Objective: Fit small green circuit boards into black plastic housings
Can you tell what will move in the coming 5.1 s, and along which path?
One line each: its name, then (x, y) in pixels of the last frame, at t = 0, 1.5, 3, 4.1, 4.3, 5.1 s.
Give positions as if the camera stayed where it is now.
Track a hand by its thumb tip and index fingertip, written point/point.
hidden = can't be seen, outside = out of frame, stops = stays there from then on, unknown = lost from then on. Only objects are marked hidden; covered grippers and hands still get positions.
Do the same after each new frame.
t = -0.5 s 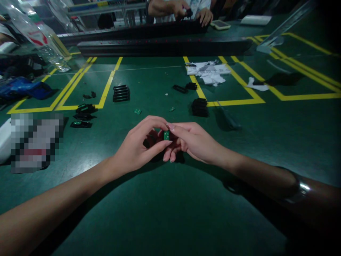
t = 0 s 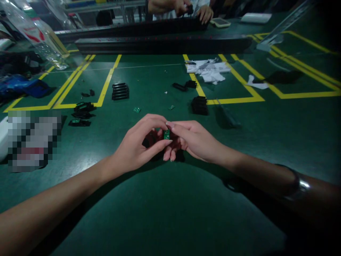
right hand: (164, 125)/(162, 137) (164, 126)/(162, 136) (169, 118)/(158, 137) (165, 125)/(164, 138) stops

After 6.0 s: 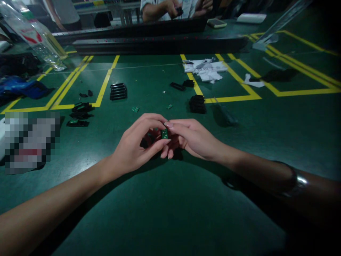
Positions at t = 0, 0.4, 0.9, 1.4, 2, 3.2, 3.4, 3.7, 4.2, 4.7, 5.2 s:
left hand: (167, 144)/(167, 131) (167, 144)/(167, 131) (167, 144)/(167, 130) (166, 144)/(167, 131) (166, 144)/(166, 131) (165, 145)/(166, 134) (166, 148)/(166, 133) (172, 150)/(176, 131) (170, 151)/(180, 129) stops
right hand: (162, 125)/(163, 136) (162, 125)/(163, 136) (162, 126)/(163, 135) (162, 125)/(163, 136) (162, 126)/(163, 136) (159, 139)/(158, 141) (159, 139)/(158, 141) (158, 144)/(153, 140) (158, 145)/(158, 146) stops

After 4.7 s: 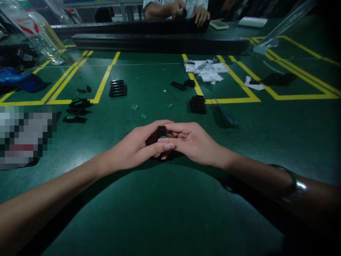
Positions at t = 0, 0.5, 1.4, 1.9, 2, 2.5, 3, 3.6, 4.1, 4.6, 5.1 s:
small green circuit board: (164, 138) (164, 137) (164, 135) (164, 137) (164, 137) (163, 136) (164, 138) (162, 131) (164, 128) (163, 131) (163, 132)
left hand: (169, 149)/(180, 127) (169, 148)/(181, 127) (167, 149)/(176, 119) (169, 150)/(177, 123) (168, 150)/(176, 123) (171, 156)/(177, 121) (164, 133)/(173, 122) (161, 123)/(168, 122) (160, 126)/(171, 118) (160, 131)/(172, 121) (160, 131)/(172, 123)
right hand: (157, 144)/(158, 144) (158, 145)/(157, 144) (157, 144)/(161, 145) (163, 136)/(162, 143) (161, 138)/(162, 145) (158, 144)/(166, 146) (158, 146)/(157, 144) (161, 137)/(151, 131) (163, 133)/(158, 132) (165, 134)/(158, 140) (165, 135)/(158, 140)

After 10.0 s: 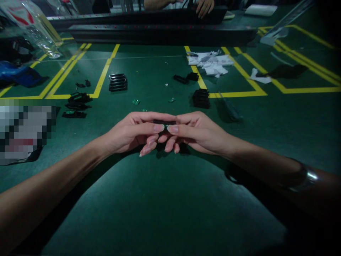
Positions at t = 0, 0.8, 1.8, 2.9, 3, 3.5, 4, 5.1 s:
small green circuit board: (165, 127) (165, 126) (165, 125) (160, 120) (160, 120) (161, 119) (147, 108) (156, 113)
black plastic housing: (165, 124) (164, 123) (165, 124) (160, 120) (160, 120) (161, 119) (147, 109) (155, 114)
green-handled screwdriver: (230, 110) (230, 110) (230, 110) (230, 110) (230, 110) (230, 110) hidden (185, 120)
left hand: (163, 128)/(177, 118) (162, 128)/(176, 118) (163, 125)/(176, 117) (161, 116)/(164, 118) (162, 117)/(164, 118) (161, 114)/(165, 116) (145, 102)/(152, 107) (155, 107)/(164, 112)
right hand: (167, 130)/(161, 136) (166, 129)/(162, 135) (166, 127)/(162, 133) (205, 79)/(196, 117) (204, 80)/(195, 117) (205, 77)/(192, 114) (207, 61)/(200, 72) (182, 124)/(177, 120)

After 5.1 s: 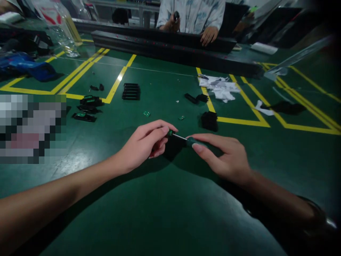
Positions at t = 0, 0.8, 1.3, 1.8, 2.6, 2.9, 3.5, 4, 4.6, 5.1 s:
small green circuit board: (170, 132) (169, 137) (170, 138) (171, 140) (171, 140) (172, 140) (172, 141) (172, 140) (172, 141) (170, 136)
black plastic housing: (169, 133) (168, 138) (169, 139) (170, 141) (170, 141) (171, 141) (171, 142) (171, 141) (171, 142) (169, 137)
green-handled screwdriver: (198, 144) (196, 147) (194, 149) (194, 152) (194, 152) (194, 151) (195, 150) (194, 150) (194, 151) (194, 148)
left hand: (171, 127)/(178, 132) (172, 128)/(175, 140) (173, 129)/(176, 140) (175, 131)/(177, 142) (174, 131)/(180, 143) (176, 131)/(179, 141) (177, 132)/(180, 143) (176, 132)/(181, 144) (176, 132)/(181, 145) (173, 129)/(178, 136)
right hand: (192, 146)/(188, 141) (191, 153)/(185, 144) (191, 152)/(183, 149) (190, 154)/(184, 153) (191, 156)/(185, 157) (192, 154)/(187, 154) (192, 153)/(187, 154) (193, 154)/(186, 154) (192, 154)/(185, 154) (191, 149)/(187, 149)

